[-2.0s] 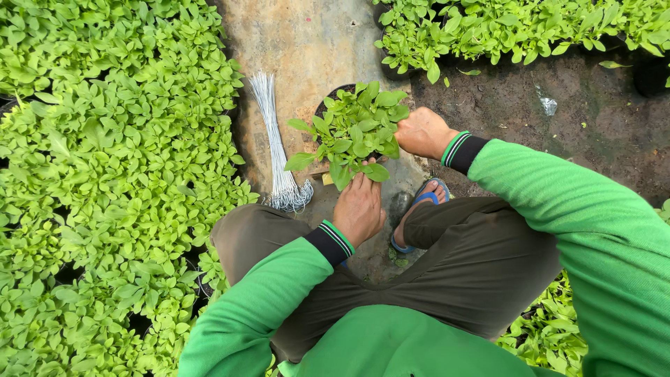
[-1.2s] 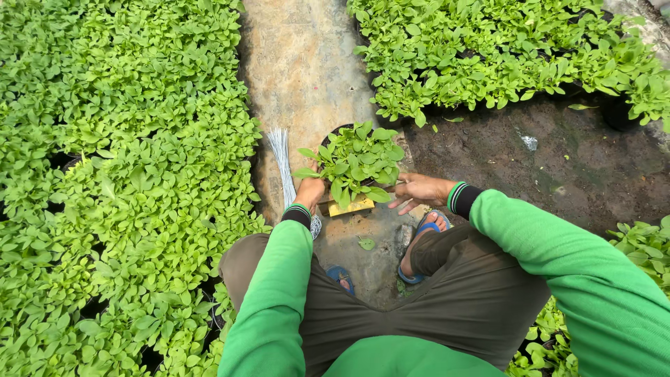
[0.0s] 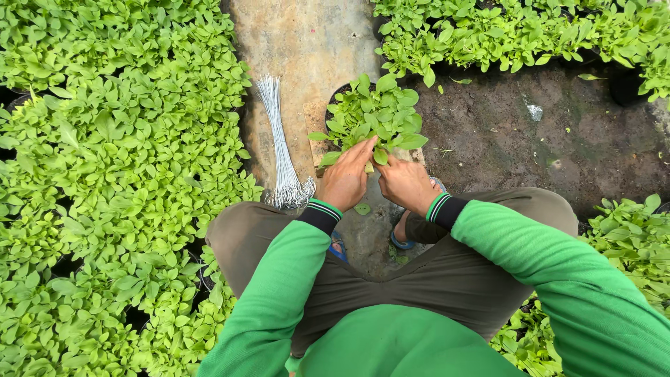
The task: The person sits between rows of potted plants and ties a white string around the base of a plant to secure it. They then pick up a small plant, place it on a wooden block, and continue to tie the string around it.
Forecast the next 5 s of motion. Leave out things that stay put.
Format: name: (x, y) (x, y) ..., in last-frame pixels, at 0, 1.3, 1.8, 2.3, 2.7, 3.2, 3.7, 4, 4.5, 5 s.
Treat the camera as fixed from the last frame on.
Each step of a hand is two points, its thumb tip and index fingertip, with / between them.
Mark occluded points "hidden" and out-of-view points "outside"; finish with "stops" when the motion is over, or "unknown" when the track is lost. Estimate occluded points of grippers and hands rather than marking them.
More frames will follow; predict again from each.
left hand: (361, 171)/(373, 137) (329, 85)/(328, 93) (353, 138)/(344, 122) (353, 158)/(352, 148) (354, 154)/(354, 148) (364, 152)/(360, 145) (355, 153)/(351, 137) (374, 169)/(367, 166) (369, 171)/(361, 158) (367, 171)/(361, 158)
right hand: (384, 178)/(375, 158) (422, 125)/(409, 131) (394, 146)/(387, 130) (391, 149)/(378, 135) (384, 144)/(378, 135) (388, 149)/(385, 140) (383, 150)/(383, 143) (390, 159)/(382, 153) (378, 162)/(374, 155) (378, 164)/(373, 159)

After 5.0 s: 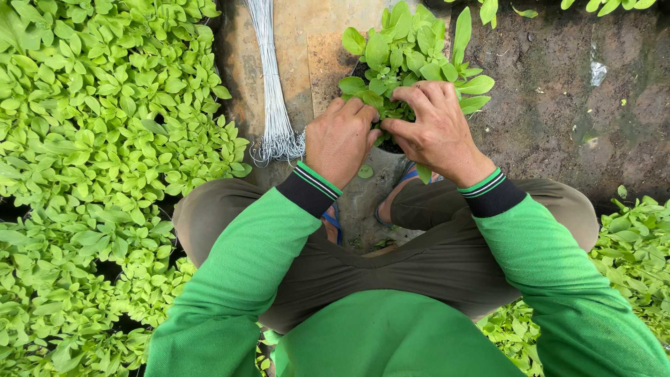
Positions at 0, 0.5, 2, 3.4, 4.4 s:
left hand: (376, 136)/(371, 119) (383, 136)/(370, 126) (359, 100)/(349, 98) (386, 119)/(378, 107) (328, 96)/(318, 66)
right hand: (392, 131)/(387, 125) (398, 123)/(397, 111) (395, 131)/(400, 119) (399, 107)/(401, 98) (405, 111)/(406, 96)

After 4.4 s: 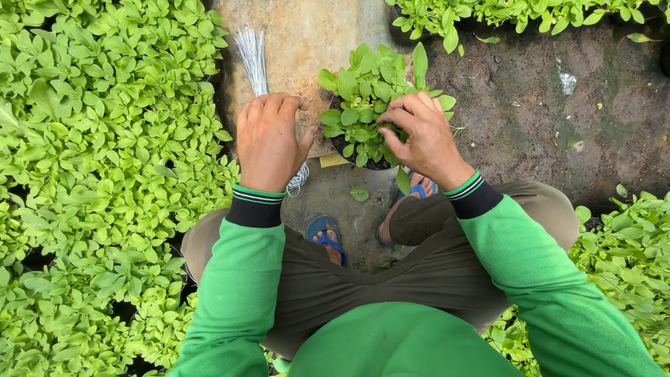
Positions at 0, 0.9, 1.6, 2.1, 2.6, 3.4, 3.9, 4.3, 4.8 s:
left hand: (313, 128)/(302, 104) (349, 138)/(352, 135) (352, 139)/(356, 122) (339, 129)/(342, 122) (339, 125)/(340, 120) (355, 167)/(352, 156) (356, 141)/(346, 138) (371, 143)/(356, 145) (362, 168)/(356, 150)
right hand: (383, 134)/(382, 122) (382, 151)/(381, 142) (383, 149)/(380, 136) (386, 147)/(382, 135) (384, 146)/(381, 136) (379, 146)/(370, 138) (383, 143)/(375, 136) (385, 146)/(373, 137) (428, 104)/(427, 97)

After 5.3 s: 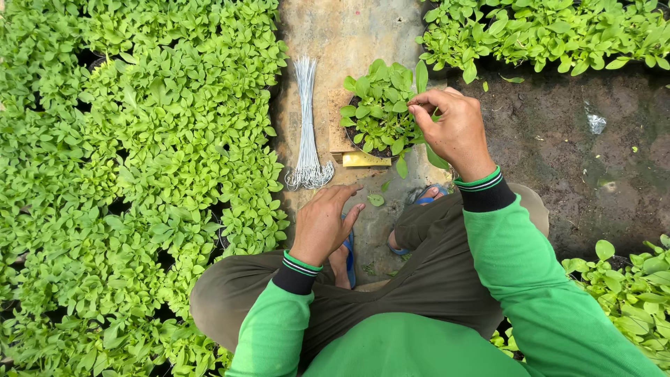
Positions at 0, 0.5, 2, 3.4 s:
left hand: (361, 207)/(357, 187) (272, 212)/(268, 196) (290, 167)/(286, 170) (289, 162)/(285, 167)
right hand: (415, 107)/(415, 101) (524, 154)/(527, 147) (477, 111)/(475, 100) (491, 106)/(484, 101)

